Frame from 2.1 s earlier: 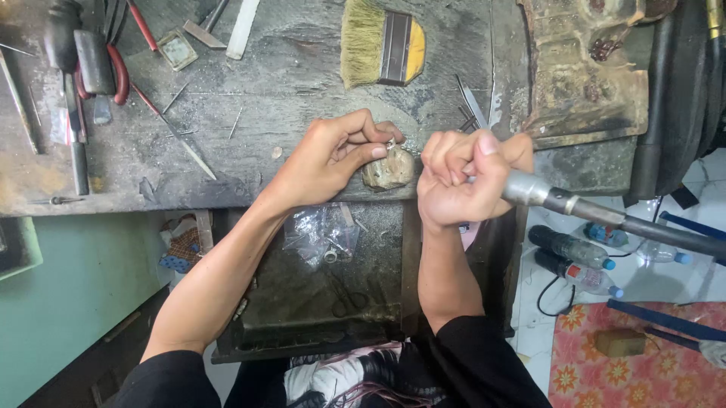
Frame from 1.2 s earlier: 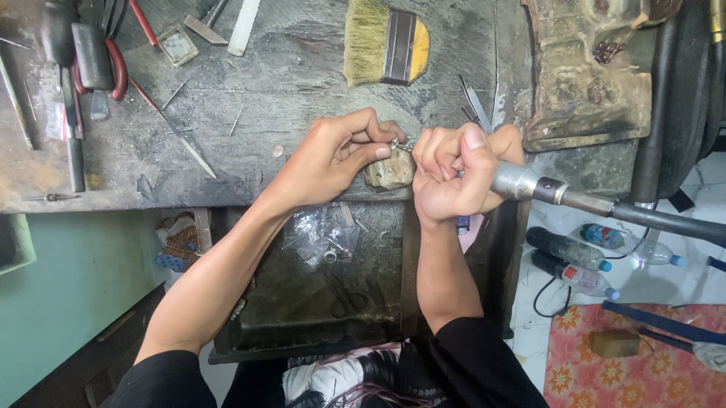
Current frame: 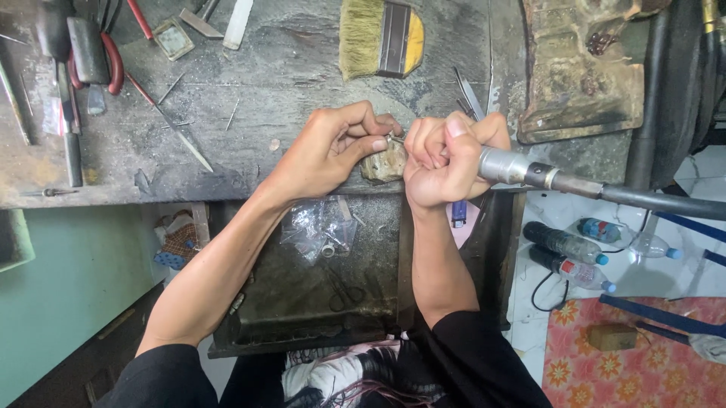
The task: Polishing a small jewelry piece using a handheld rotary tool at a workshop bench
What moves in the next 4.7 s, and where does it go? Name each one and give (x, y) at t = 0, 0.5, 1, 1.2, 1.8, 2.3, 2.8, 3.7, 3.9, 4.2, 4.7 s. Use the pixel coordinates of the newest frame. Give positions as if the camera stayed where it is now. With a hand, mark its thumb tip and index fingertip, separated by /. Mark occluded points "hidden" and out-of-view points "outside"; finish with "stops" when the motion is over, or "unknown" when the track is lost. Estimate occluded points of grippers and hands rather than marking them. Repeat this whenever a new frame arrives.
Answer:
silver flex-shaft rotary tool: (501, 165) (516, 175) (506, 173) (500, 173) (498, 169) (499, 167) (516, 172) (507, 164) (507, 162) (508, 159) (518, 170)
right hand: (455, 121)/(462, 150) (473, 131)/(477, 158) (462, 129)/(465, 157) (452, 127)/(461, 156) (444, 125)/(458, 152) (446, 126)/(459, 153) (469, 132)/(475, 159) (452, 127)/(464, 151) (452, 127)/(466, 149) (451, 124)/(466, 149) (467, 132)/(474, 157)

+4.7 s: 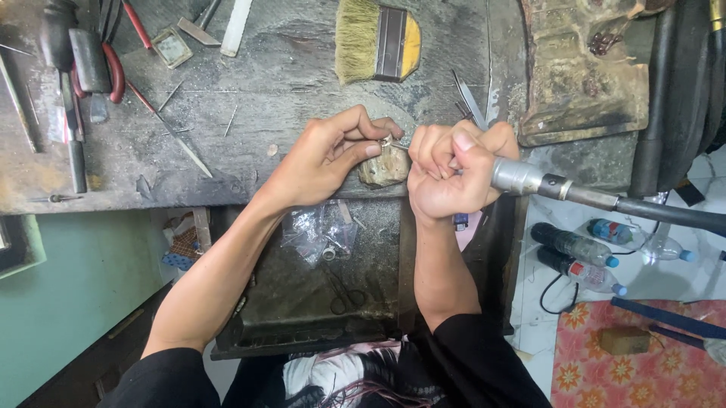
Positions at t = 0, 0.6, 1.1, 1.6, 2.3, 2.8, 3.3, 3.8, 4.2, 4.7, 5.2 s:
small silver ring: (387, 142) (386, 143) (386, 144) (387, 143) (385, 140) (380, 131) (376, 128) (374, 127) (371, 136) stops
silver flex-shaft rotary tool: (514, 176) (503, 172) (501, 170) (501, 168) (582, 195) (591, 198) (591, 199) (592, 197) (591, 196) (594, 194) (589, 189)
left hand: (381, 146)/(383, 144) (382, 149)/(381, 151) (382, 149)/(379, 151) (381, 149)/(380, 149) (379, 151)/(380, 141) (373, 134)/(383, 115) (366, 122)/(379, 112) (362, 117)/(374, 114) (364, 122)/(381, 117) (359, 121)/(383, 114) (376, 147)/(382, 116)
right hand: (461, 137)/(469, 162) (447, 134)/(461, 158) (444, 134)/(460, 156) (443, 131)/(458, 156) (538, 148)/(537, 178) (547, 153)/(546, 180) (547, 154)/(548, 182) (549, 155)/(552, 180) (546, 154)/(552, 177) (551, 151)/(553, 176) (548, 146)/(547, 173)

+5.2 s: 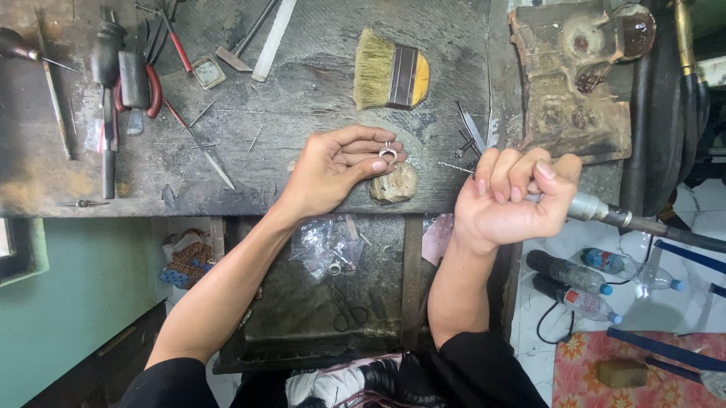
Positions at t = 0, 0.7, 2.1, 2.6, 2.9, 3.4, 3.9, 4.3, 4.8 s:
silver flex-shaft rotary tool: (581, 205) (578, 202) (541, 191) (524, 193) (526, 192) (519, 193) (513, 195) (513, 195) (506, 192)
left hand: (389, 165)/(395, 138) (387, 160)/(390, 146) (396, 175)/(400, 155) (393, 168)/(401, 157) (391, 168)/(398, 160) stops
right hand: (544, 167)/(543, 192) (540, 165)/(540, 189) (511, 151)/(501, 178) (487, 152)/(485, 180) (490, 152)/(489, 179) (482, 152)/(481, 179) (477, 155)/(477, 182) (480, 156)/(477, 181) (465, 150)/(468, 173)

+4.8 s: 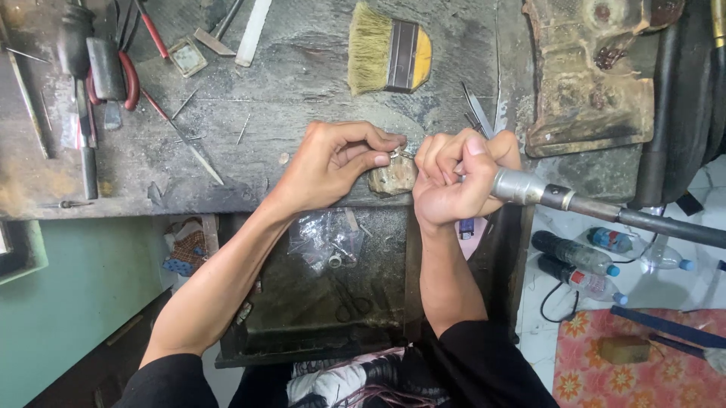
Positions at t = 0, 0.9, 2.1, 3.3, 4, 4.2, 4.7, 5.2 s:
silver flex-shaft rotary tool: (516, 186) (520, 170) (549, 187) (522, 174) (518, 177) (517, 179) (537, 189) (523, 181)
right hand: (471, 140)/(474, 165) (467, 131)/(474, 158) (518, 129)/(501, 163) (487, 126)/(478, 159) (475, 130)/(473, 161) (474, 130)/(471, 161) (499, 138)/(492, 168) (483, 134)/(480, 166)

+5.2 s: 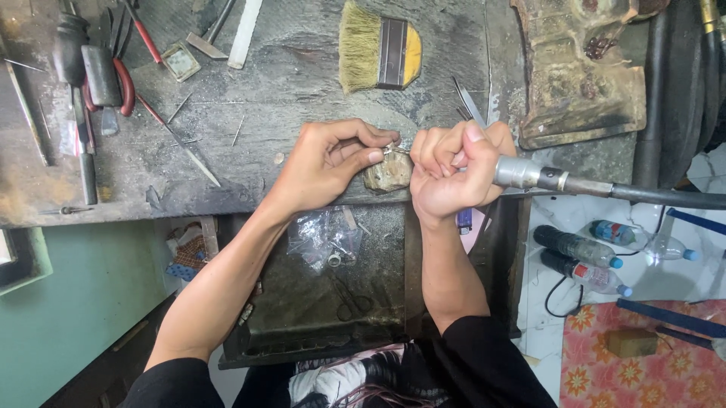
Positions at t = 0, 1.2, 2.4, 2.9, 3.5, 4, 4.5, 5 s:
silver flex-shaft rotary tool: (514, 172) (507, 167) (517, 178) (514, 179) (505, 172) (503, 170) (534, 181) (528, 178)
right hand: (473, 127)/(471, 159) (452, 129)/(460, 159) (467, 136)/(472, 164) (468, 136)/(469, 166) (454, 129)/(458, 159) (446, 129)/(453, 159) (481, 139)/(484, 167) (476, 137)/(480, 165)

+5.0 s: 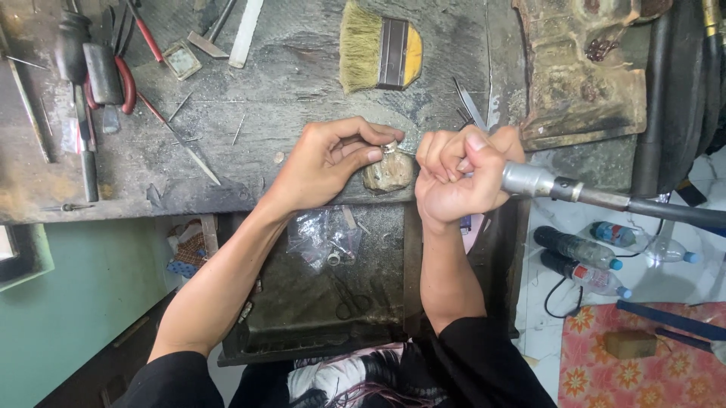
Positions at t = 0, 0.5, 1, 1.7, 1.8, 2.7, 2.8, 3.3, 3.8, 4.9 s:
silver flex-shaft rotary tool: (526, 179) (516, 179) (507, 175) (506, 174) (504, 173) (567, 191) (567, 191) (563, 190) (565, 189) (580, 189)
right hand: (475, 138)/(478, 166) (465, 138)/(470, 166) (453, 136)/(461, 165) (450, 133)/(458, 163) (450, 133)/(456, 163) (525, 144)/(513, 180) (522, 143)/(515, 174) (525, 142)/(504, 185) (518, 144)/(514, 170) (533, 144)/(531, 170)

